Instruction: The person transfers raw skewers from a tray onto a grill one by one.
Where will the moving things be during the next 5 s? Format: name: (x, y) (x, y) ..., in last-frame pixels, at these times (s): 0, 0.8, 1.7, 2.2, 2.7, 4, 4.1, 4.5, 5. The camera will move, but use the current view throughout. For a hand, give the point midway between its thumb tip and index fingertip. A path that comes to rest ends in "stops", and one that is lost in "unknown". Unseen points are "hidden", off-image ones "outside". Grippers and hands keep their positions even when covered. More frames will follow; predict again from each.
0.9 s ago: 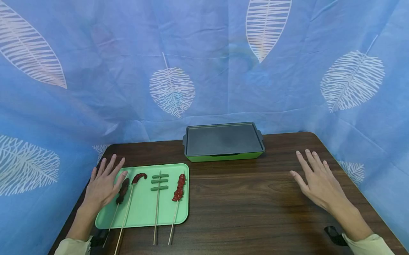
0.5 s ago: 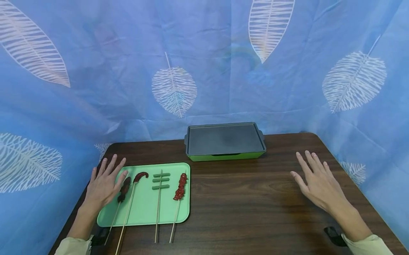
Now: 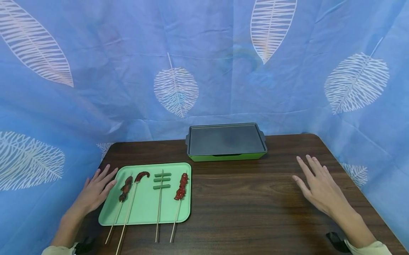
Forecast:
light green tray: (148, 194) (154, 195) (181, 197) (200, 194) (216, 191) (229, 190) stops
red meat skewer: (181, 194) (181, 194) (181, 194) (181, 194) (181, 194) (258, 184) (257, 182) (249, 176) (239, 169)
left hand: (122, 175) (122, 192) (146, 194) (164, 191) (180, 189) (193, 185) stops
right hand: (301, 167) (292, 173) (281, 185) (274, 197) (272, 210) (268, 211) (267, 210) (261, 204) (249, 195)

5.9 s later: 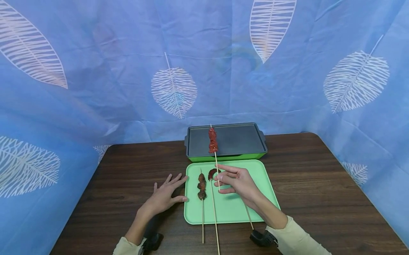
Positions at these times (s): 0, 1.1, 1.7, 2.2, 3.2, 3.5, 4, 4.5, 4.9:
red meat skewer: (214, 147) (200, 143) stops
green vegetable skewer: (238, 182) (238, 182) (238, 182) (238, 182) (238, 182) (238, 182) (237, 184) (234, 182) (231, 176)
right hand: (221, 170) (207, 161) (207, 162) (215, 163) (242, 186) (247, 194) (244, 201) (244, 197) (243, 194)

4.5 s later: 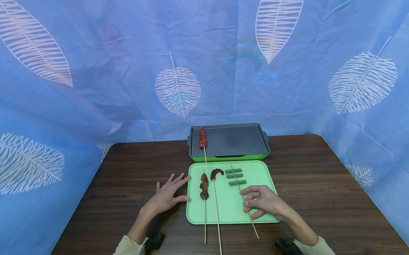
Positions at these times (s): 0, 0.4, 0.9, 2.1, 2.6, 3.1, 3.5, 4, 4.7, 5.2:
green vegetable skewer: (238, 183) (235, 177) (235, 166) (219, 141) stops
right hand: (246, 197) (246, 195) (244, 187) (226, 157) (225, 153) (226, 154) (226, 154) (232, 161) (241, 185) (240, 202)

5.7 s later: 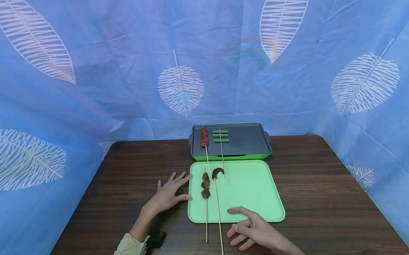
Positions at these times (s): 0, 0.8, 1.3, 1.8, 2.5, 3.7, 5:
curled octopus tentacle skewer: (214, 178) (215, 178) (213, 173) (213, 166) (220, 144) (234, 130) (234, 132)
right hand: (235, 219) (225, 221) (226, 219) (226, 214) (236, 189) (245, 164) (246, 164)

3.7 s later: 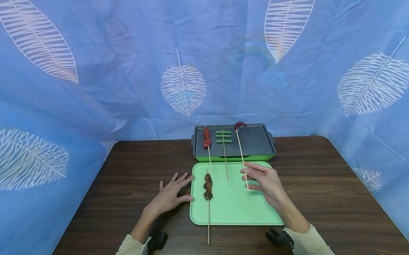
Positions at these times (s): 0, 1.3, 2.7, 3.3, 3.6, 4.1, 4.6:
right hand: (248, 166) (249, 165) (234, 192) (223, 202) (220, 203) (215, 205) (212, 207)

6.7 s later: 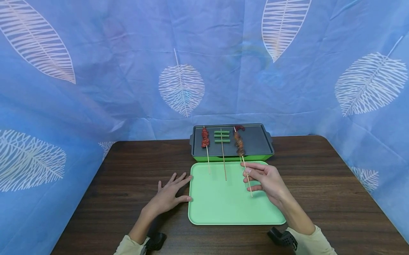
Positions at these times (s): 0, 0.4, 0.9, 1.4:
brown meat skewer: (241, 152) (250, 148) (255, 142) (258, 143)
right hand: (248, 167) (256, 162) (263, 156) (265, 154)

